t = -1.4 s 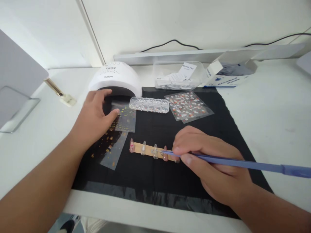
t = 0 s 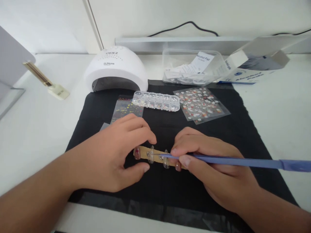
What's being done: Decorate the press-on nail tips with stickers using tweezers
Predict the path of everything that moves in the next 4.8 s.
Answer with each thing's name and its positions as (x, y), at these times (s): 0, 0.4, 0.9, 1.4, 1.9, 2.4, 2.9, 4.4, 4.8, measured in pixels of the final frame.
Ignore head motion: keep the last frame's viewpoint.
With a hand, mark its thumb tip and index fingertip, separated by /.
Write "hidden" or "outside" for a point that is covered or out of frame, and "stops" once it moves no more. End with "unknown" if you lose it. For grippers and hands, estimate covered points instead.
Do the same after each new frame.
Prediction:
blue tweezers: (233, 161) (233, 160) (233, 160) (232, 159) (232, 159) (234, 156) (246, 153) (278, 152) (287, 155)
left hand: (143, 159)/(153, 149) (137, 156)/(146, 163) (139, 157)/(145, 169) (138, 158)/(144, 169) (139, 156)/(147, 168) (139, 157)/(149, 166) (139, 159)/(156, 165) (129, 124)/(145, 125) (128, 117)/(124, 96)
right hand: (178, 152)/(171, 161) (178, 151)/(173, 161) (178, 152)/(172, 162) (177, 152)/(173, 162) (176, 152)/(171, 162) (178, 151)/(175, 159) (188, 144)/(193, 146) (204, 138)/(209, 140) (209, 138)/(212, 138)

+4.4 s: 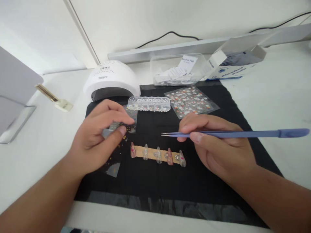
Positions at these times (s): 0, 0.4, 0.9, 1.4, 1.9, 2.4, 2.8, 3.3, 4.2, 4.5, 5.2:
clear sticker sheet with yellow hearts and colorful doodles: (123, 118) (124, 119) (128, 114) (148, 115) (177, 137) (180, 150) (187, 149) (187, 154) (176, 149) (176, 151) (175, 151)
left hand: (123, 126)/(135, 125) (125, 120)/(120, 103) (126, 121)/(126, 101) (133, 124)/(126, 115) (155, 155)/(175, 149) (160, 166)/(172, 145) (168, 181)/(185, 150) (166, 177)/(179, 156) (160, 169)/(166, 144) (162, 174)/(173, 150) (163, 173)/(176, 152)
right hand: (185, 131)/(186, 132) (187, 130)/(189, 130) (186, 131)/(186, 131) (248, 171)/(235, 174) unknown

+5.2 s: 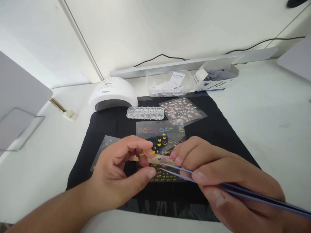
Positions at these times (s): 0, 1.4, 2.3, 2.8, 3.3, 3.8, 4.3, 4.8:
blue tweezers: (241, 192) (243, 188) (245, 188) (244, 192) (236, 197) (234, 192) (228, 190) (224, 190)
clear sticker sheet with yellow hearts and colorful doodles: (162, 150) (163, 150) (160, 155) (159, 157) (156, 154) (158, 155) (158, 153) (156, 152)
left hand: (154, 169)/(160, 149) (147, 163)/(154, 148) (147, 165)/(149, 150) (151, 167)/(154, 152) (152, 163)/(155, 151) (151, 164)/(159, 149) (152, 164)/(162, 154) (149, 160)/(156, 153)
right hand: (194, 184)/(190, 188) (198, 180)/(196, 186) (200, 183)/(197, 187) (196, 184)/(193, 189) (192, 189)/(187, 193) (191, 184)/(189, 192) (194, 182)/(188, 187) (187, 178)/(181, 187)

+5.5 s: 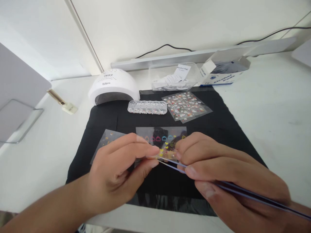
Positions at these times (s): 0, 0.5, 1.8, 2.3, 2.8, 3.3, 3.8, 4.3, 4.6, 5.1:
blue tweezers: (238, 190) (239, 190) (244, 184) (227, 158) (213, 154) (201, 152) (194, 145) (192, 145) (189, 149) (187, 150)
clear sticker sheet with yellow hearts and colorful doodles: (161, 147) (162, 147) (141, 129) (117, 120) (117, 116) stops
left hand: (151, 156)/(159, 155) (152, 157)/(164, 157) (133, 135)/(137, 128) (120, 119)/(116, 111) (135, 148)/(141, 137) (138, 154)/(143, 142) (140, 154)/(143, 148) stops
right hand: (192, 172)/(185, 183) (195, 175)/(188, 188) (196, 169)/(189, 175) (183, 150)/(174, 157) (177, 150)/(169, 155) (166, 148)/(159, 154) (162, 144)/(155, 148) (162, 145)/(155, 149) (161, 148)/(155, 156) (159, 149)/(154, 156)

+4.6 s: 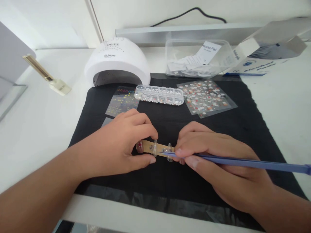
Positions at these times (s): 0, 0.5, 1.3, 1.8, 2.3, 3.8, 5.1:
blue tweezers: (238, 162) (233, 163) (233, 165) (234, 165) (233, 165) (234, 170) (247, 174)
left hand: (150, 152)/(153, 146) (150, 151)/(153, 147) (150, 151)/(153, 147) (149, 151)/(152, 147) (149, 151)/(152, 148) (143, 152)/(153, 156) (155, 158)/(158, 163)
right hand: (183, 151)/(178, 163) (180, 152)/(176, 163) (180, 150)/(175, 163) (181, 150)/(177, 161) (180, 151)/(176, 163) (182, 156)/(175, 166) (198, 163)/(196, 177)

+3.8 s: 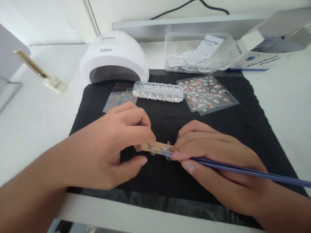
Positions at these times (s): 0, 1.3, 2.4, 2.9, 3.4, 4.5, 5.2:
blue tweezers: (236, 170) (252, 174) (248, 176) (247, 176) (237, 162) (230, 159) (231, 158)
left hand: (140, 150)/(151, 154) (152, 157)/(156, 162) (152, 155)/(152, 165) (149, 157)/(152, 165) (138, 138)/(141, 148) (143, 147)/(140, 164) (141, 148)/(142, 164)
right hand: (181, 155)/(174, 165) (198, 162)/(196, 177) (196, 163)/(193, 175) (198, 165)/(197, 179) (183, 149)/(177, 159) (181, 150)/(176, 160) (180, 149)/(176, 160)

